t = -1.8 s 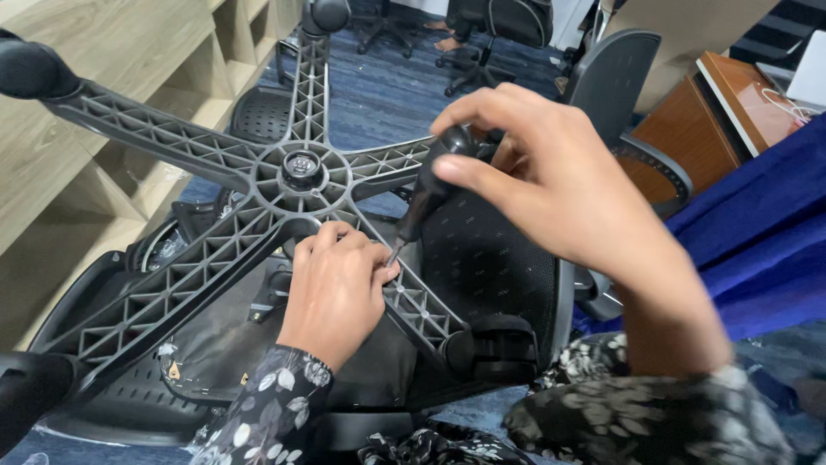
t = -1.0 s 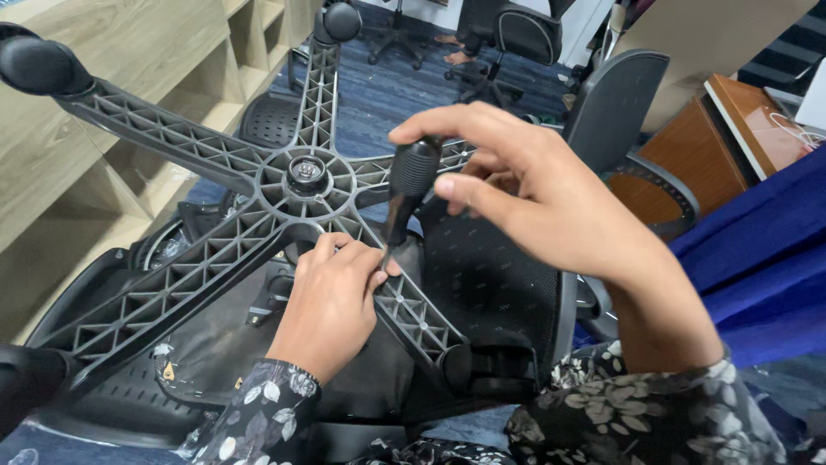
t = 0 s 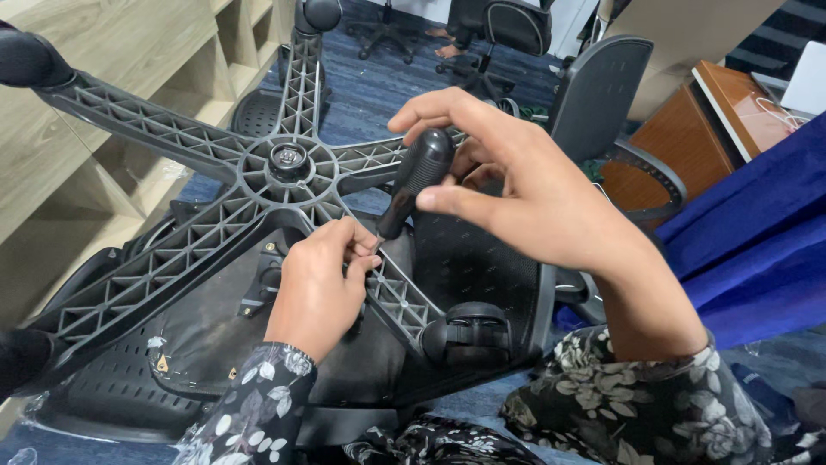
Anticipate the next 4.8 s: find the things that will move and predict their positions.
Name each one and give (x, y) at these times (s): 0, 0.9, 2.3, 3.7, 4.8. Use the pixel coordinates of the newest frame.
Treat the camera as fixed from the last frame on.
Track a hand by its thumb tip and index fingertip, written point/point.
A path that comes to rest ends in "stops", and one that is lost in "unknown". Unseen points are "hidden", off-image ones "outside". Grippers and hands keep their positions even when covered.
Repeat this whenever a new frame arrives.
black-handled screwdriver: (412, 185) (409, 187) (393, 178) (386, 173) (388, 207)
right hand: (422, 205)/(406, 131) (400, 182)/(420, 132) (427, 191)/(408, 112) (418, 178)/(397, 92) (377, 224)/(357, 148)

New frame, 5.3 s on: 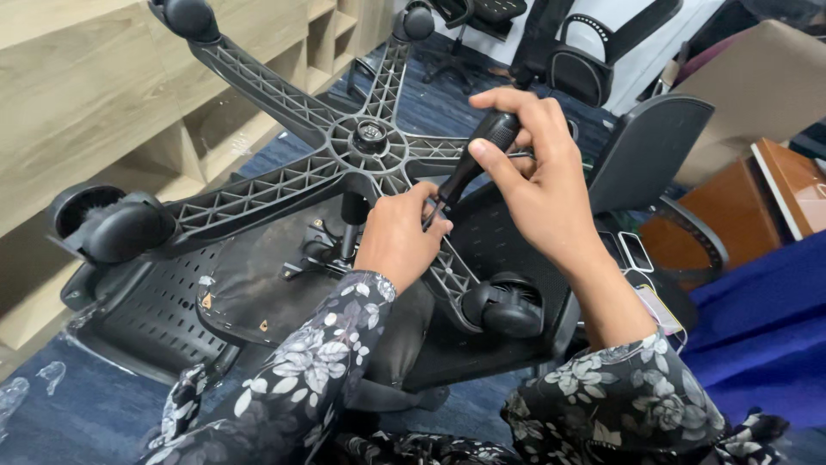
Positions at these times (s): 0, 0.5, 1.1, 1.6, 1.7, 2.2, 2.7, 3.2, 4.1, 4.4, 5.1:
black-handled screwdriver: (474, 160) (478, 152) (454, 153) (471, 154) (479, 154) (501, 164) (496, 159) (496, 163) (480, 139) (489, 144) (506, 146)
black five-legged chair base with casters: (369, 139) (376, 139) (371, 137) (380, 140) (383, 140) (393, 140) (396, 140) (404, 134) (397, 139) stops
left hand: (450, 222)/(438, 196) (446, 215)/(448, 203) (448, 225)/(439, 194) (439, 224)/(442, 188) (440, 226)/(445, 178) (439, 228)/(435, 196) (458, 225)/(437, 187) (446, 219)/(432, 162) (441, 208)/(447, 201) (482, 209)/(460, 204) (473, 184)/(452, 221)
right hand: (475, 149)/(475, 106) (492, 138)/(500, 88) (434, 148)/(481, 103) (463, 165)/(467, 120) (450, 151)/(492, 118) (496, 154)/(471, 114) (474, 161)/(495, 102) (499, 171)/(476, 112) (501, 118)/(490, 62) (464, 144)/(511, 92) (525, 134)/(485, 65)

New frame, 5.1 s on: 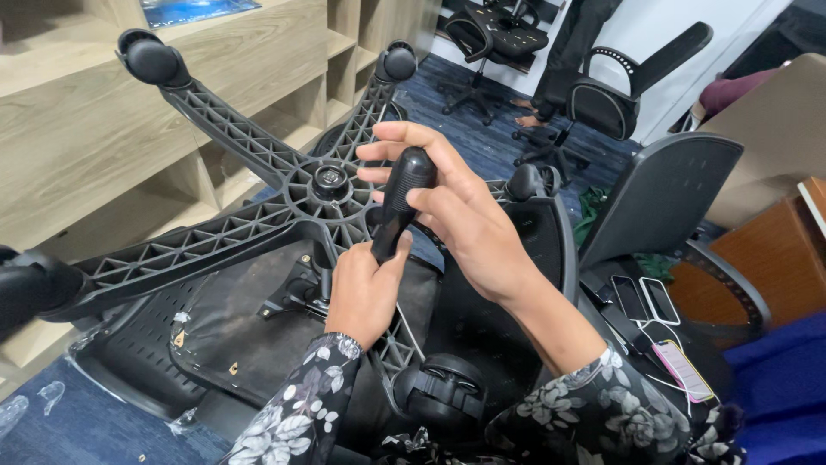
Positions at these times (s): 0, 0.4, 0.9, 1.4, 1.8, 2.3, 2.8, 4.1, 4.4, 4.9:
black-handled screwdriver: (399, 209) (403, 201) (383, 198) (390, 198) (404, 201) (409, 206) (397, 205) (387, 202) (382, 196) (390, 200)
left hand: (407, 235)/(390, 272) (404, 230)/(399, 242) (391, 221)/(393, 244) (394, 229)/(391, 246) (400, 245)/(384, 233) (379, 265)/(381, 229) (377, 267)/(376, 233) (384, 244)/(375, 242) (388, 241)/(379, 242) (390, 241)/(378, 242)
right hand: (414, 198)/(377, 128) (378, 193)/(409, 161) (400, 189)/(370, 123) (385, 179)/(391, 134) (390, 187)/(410, 154) (437, 211)/(390, 135) (415, 206)/(388, 130) (402, 209)/(362, 134) (362, 198)/(382, 161) (387, 194)/(397, 165)

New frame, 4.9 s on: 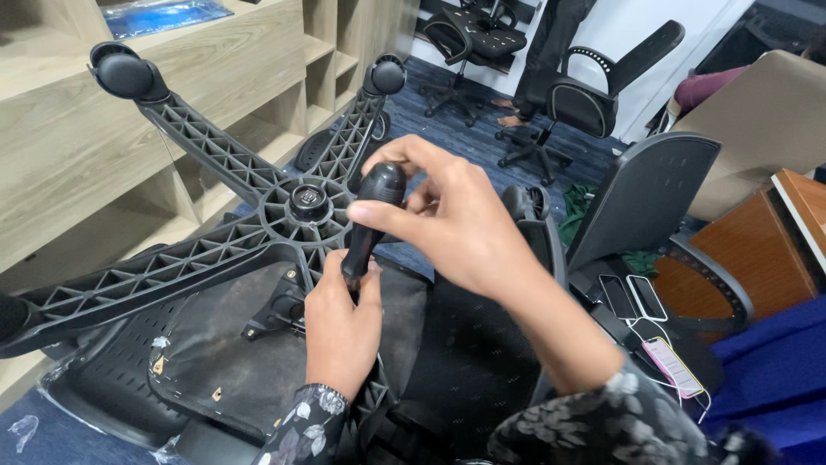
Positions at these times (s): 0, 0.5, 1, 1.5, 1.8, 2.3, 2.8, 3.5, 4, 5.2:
black-handled screwdriver: (369, 225) (369, 228) (366, 220) (370, 223) (374, 231) (358, 241) (359, 232) (351, 248) (360, 238) (348, 240)
black five-legged chair base with casters: (308, 205) (305, 208) (302, 209) (301, 210) (292, 213) (291, 216) stops
left hand: (373, 263)/(360, 263) (371, 265)/(361, 259) (372, 271)/(366, 265) (373, 275)/(362, 266) (355, 299)/(340, 251) (371, 332)/(308, 271) (387, 346)/(316, 263) (382, 353)/(349, 288) (373, 353)/(346, 291) (344, 312)/(331, 317)
right hand: (366, 218)/(376, 186) (381, 218)/(357, 170) (372, 226)/(351, 143) (346, 199)/(367, 162) (389, 225)/(352, 176) (355, 232)/(346, 176) (344, 220)/(361, 189) (366, 241)/(316, 164) (365, 225)/(346, 169) (318, 231)/(345, 204)

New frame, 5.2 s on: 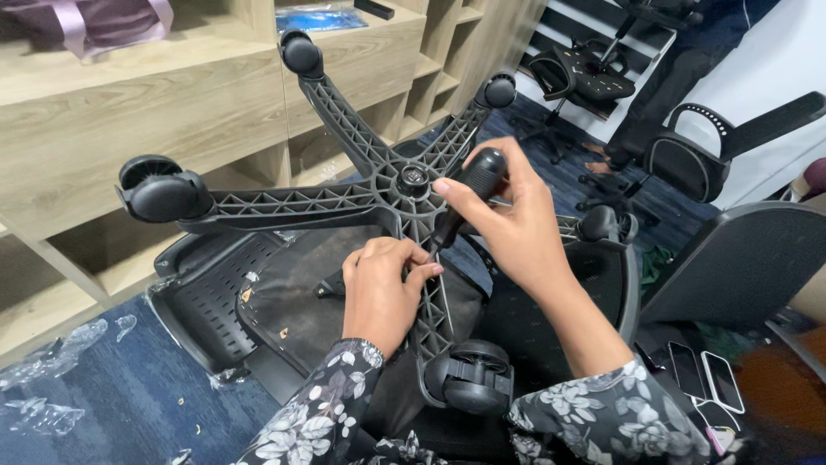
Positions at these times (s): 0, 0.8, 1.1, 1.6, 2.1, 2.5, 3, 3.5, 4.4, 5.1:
black-handled screwdriver: (463, 201) (480, 204) (477, 206) (470, 196) (476, 195) (474, 208) (480, 211) (481, 205) (469, 199) (472, 203)
left hand: (436, 268)/(423, 270) (428, 267)/(430, 258) (436, 273)/(427, 264) (444, 264)/(432, 231) (442, 249)/(442, 222) (458, 254)/(442, 229) (459, 263)/(449, 221) (456, 242)/(459, 211) (457, 247)/(446, 222) (448, 243)/(450, 213)
right hand: (442, 189)/(468, 172) (461, 194)/(493, 174) (462, 201)/(484, 169) (499, 186)/(483, 145) (499, 187)/(488, 153) (475, 191)/(501, 176) (483, 171)/(522, 181) (481, 185)/(510, 179) (476, 210)/(478, 143) (494, 204)/(471, 150)

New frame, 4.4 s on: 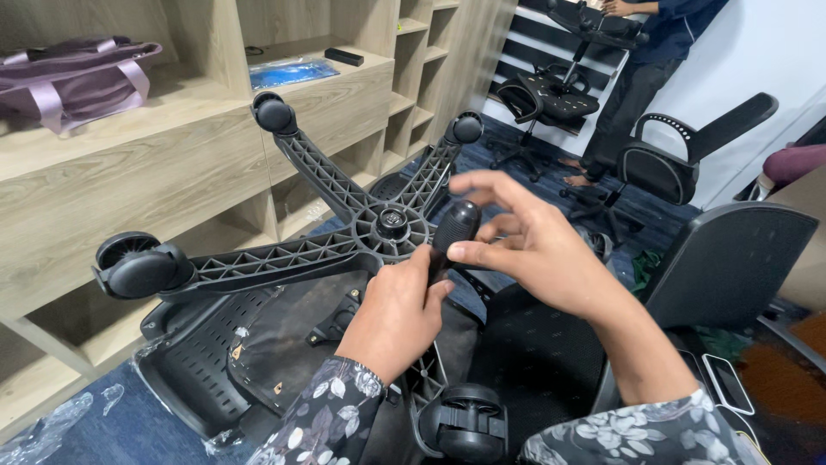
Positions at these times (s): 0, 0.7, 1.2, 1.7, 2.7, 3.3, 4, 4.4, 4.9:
black-handled screwdriver: (448, 242) (450, 247) (442, 247) (436, 267) (431, 248) (447, 250) (455, 247) (470, 259) (469, 264)
left hand: (444, 286)/(431, 262) (434, 284)/(433, 255) (431, 282)/(424, 251) (442, 296)/(440, 260) (424, 283)/(420, 261) (434, 284)/(436, 260) (432, 280)/(431, 255) (461, 291)/(437, 257) (441, 290)/(445, 267)
right hand: (455, 251)/(450, 187) (470, 246)/(442, 197) (453, 263)/(438, 199) (417, 283)/(431, 221) (441, 241)/(419, 200) (451, 244)/(428, 203) (465, 242)/(464, 171) (444, 247)/(470, 215) (459, 263)/(443, 210)

